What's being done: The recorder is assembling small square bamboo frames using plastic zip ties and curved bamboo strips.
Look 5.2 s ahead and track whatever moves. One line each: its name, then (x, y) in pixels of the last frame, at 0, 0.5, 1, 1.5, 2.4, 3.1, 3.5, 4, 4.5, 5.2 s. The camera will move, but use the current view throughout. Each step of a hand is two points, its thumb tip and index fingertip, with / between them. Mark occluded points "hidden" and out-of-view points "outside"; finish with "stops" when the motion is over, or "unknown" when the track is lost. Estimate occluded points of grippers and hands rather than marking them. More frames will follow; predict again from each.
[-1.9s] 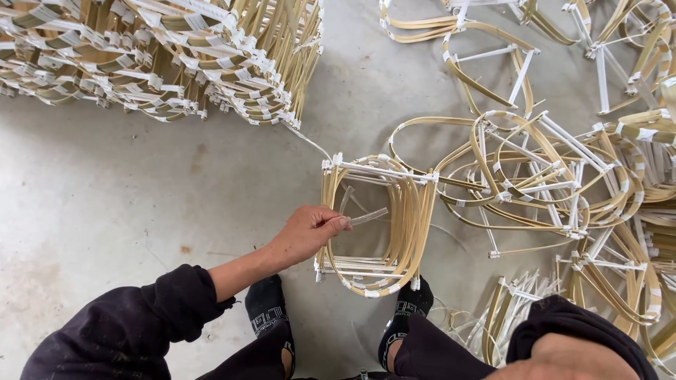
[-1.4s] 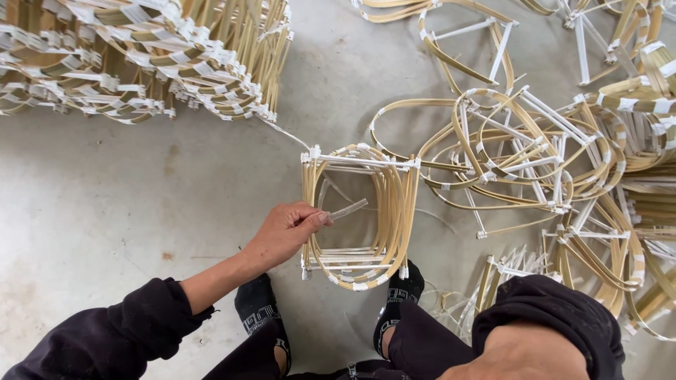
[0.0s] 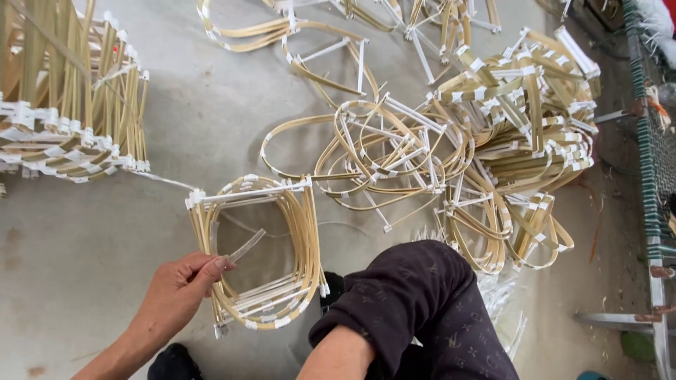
stack of curved bamboo frames: (257, 253) (257, 253) (257, 253) (264, 256) (262, 263) (258, 264) (262, 266) (269, 270) (270, 268) (271, 263)
translucent white plastic tie: (239, 252) (238, 255) (225, 259) (238, 268) (223, 271) (228, 246) (238, 242) (229, 254) stops
left hand: (222, 262)/(232, 271) (224, 263)/(237, 267) (222, 255)/(232, 265) (232, 293)/(240, 276) (189, 263)/(199, 288) (205, 259)/(213, 270) (227, 257)/(228, 259) (219, 263)/(217, 260) (216, 271)/(209, 270) (218, 271)/(210, 268)

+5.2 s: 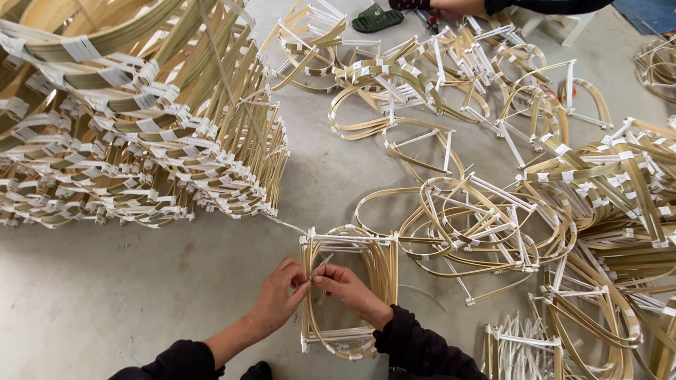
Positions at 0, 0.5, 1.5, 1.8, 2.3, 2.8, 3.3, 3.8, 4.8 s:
stack of curved bamboo frames: (350, 290) (346, 281) (306, 301) (324, 309) (332, 295) stops
translucent white plastic tie: (419, 292) (406, 294) (381, 296) (396, 310) (397, 307) (397, 316) (391, 313) (401, 289) (387, 292)
left hand: (308, 285)/(302, 281) (315, 288)/(312, 264) (325, 298)/(331, 290) (326, 310)/(330, 307) (394, 315)/(388, 310) (387, 328)/(387, 323) (394, 316)/(389, 320) (390, 325)/(392, 318) (366, 286)/(373, 308)
right hand: (317, 278)/(313, 280) (329, 263)/(326, 251) (416, 301)/(419, 301) (438, 318)/(437, 316) (407, 320)/(400, 312) (409, 301)/(403, 284) (383, 317)/(382, 312) (399, 295)/(390, 302) (405, 287)/(393, 287)

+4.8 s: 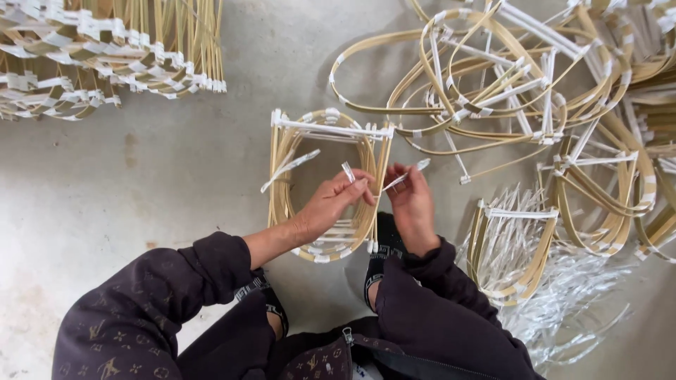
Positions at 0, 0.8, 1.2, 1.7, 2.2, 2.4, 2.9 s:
translucent white plastic tie: (389, 185) (383, 191) (414, 184) (419, 174) (414, 192) (412, 177) (388, 162)
left hand: (361, 186)/(370, 207) (368, 193)/(357, 215) (404, 188)/(394, 199) (397, 204)/(408, 169) (383, 194)/(381, 190) (386, 191)/(381, 193) (378, 182)/(374, 180)
right hand: (413, 170)/(399, 172) (423, 161)/(418, 172) (405, 192)/(402, 182) (389, 187)/(385, 182) (397, 194)/(394, 190) (397, 184)/(391, 183) (385, 185)/(380, 181)

